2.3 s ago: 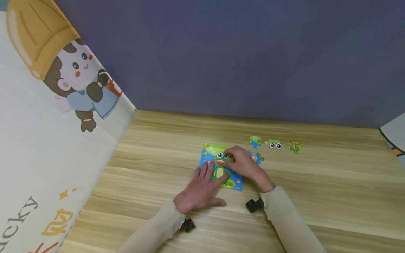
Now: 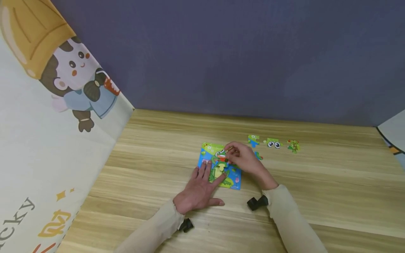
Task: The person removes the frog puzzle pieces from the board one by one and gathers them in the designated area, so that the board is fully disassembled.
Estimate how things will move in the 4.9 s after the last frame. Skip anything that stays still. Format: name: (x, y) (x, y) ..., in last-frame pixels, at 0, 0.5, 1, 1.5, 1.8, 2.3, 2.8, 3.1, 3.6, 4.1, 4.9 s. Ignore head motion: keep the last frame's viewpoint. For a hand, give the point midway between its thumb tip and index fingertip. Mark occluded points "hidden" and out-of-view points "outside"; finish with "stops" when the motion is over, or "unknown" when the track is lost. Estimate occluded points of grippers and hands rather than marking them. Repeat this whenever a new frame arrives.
frog mouth puzzle piece: (223, 159) (235, 158) (255, 156) (272, 158) (276, 159) stops
right hand: (227, 154) (240, 151) (261, 149) (279, 151) (283, 152) (281, 153) (281, 153) (281, 154) (278, 150) (247, 151) (233, 165)

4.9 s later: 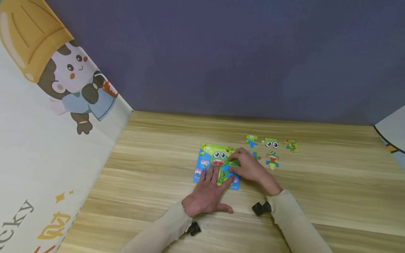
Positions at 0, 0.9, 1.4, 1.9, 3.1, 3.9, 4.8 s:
green and blue pond-edge puzzle piece: (232, 166) (233, 163) (235, 162) (248, 158) (287, 160) (293, 163) (292, 164)
right hand: (230, 166) (233, 163) (235, 160) (253, 152) (294, 153) (298, 158) (301, 154)

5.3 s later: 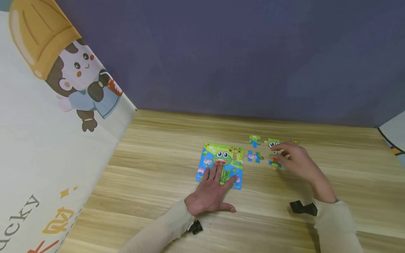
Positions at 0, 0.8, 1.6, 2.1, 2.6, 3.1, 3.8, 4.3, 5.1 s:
blue corner puzzle piece with lotus and tab: (201, 173) (201, 173) (204, 172) (205, 170) (205, 170) (205, 169) (220, 167) (237, 172) (253, 181)
left hand: (238, 194) (210, 167) unknown
right hand: (275, 154) (221, 166) (211, 174) (211, 175) (211, 173) (212, 171) (227, 165) (245, 170) (260, 178)

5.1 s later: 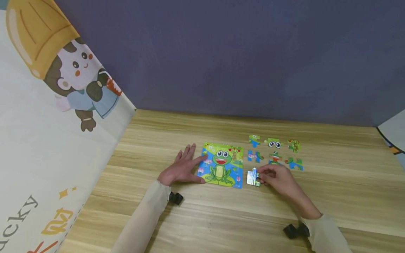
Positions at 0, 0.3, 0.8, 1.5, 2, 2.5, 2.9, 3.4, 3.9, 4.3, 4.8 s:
frog belly and legs puzzle piece: (219, 176) (219, 176) (219, 176) (219, 176) (219, 176) (217, 177) (217, 176) (217, 175) (215, 175) (225, 166) (256, 162)
right hand: (261, 175) (261, 175) (261, 175) (255, 167) (226, 170) (221, 176) (221, 177) (221, 177) (221, 175) (232, 164) (265, 159)

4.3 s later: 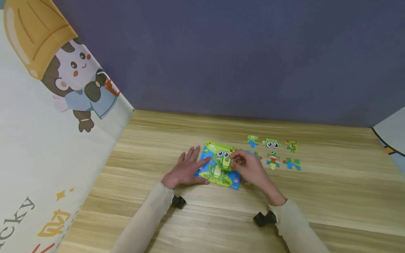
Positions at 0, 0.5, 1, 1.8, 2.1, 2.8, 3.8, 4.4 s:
frog belly and legs puzzle piece: (226, 164) (256, 160) (273, 170) (279, 183) (277, 183) (276, 183) (281, 183) (281, 183)
right hand: (232, 163) (264, 157) (281, 168) (286, 179) (284, 181) (283, 180) (259, 163) (238, 168)

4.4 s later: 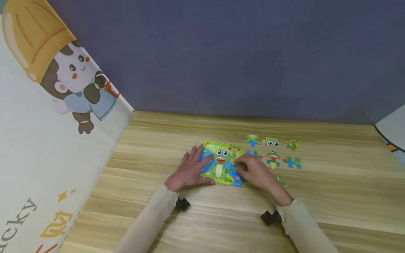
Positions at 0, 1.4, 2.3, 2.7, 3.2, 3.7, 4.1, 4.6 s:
blue corner puzzle piece with pink bud and lily pad: (235, 178) (234, 174) (234, 174) (238, 170) (252, 166) (271, 169) (288, 172) (301, 182)
right hand: (237, 168) (233, 172) (236, 169) (242, 165) (259, 160) (277, 162) (297, 167) (309, 175)

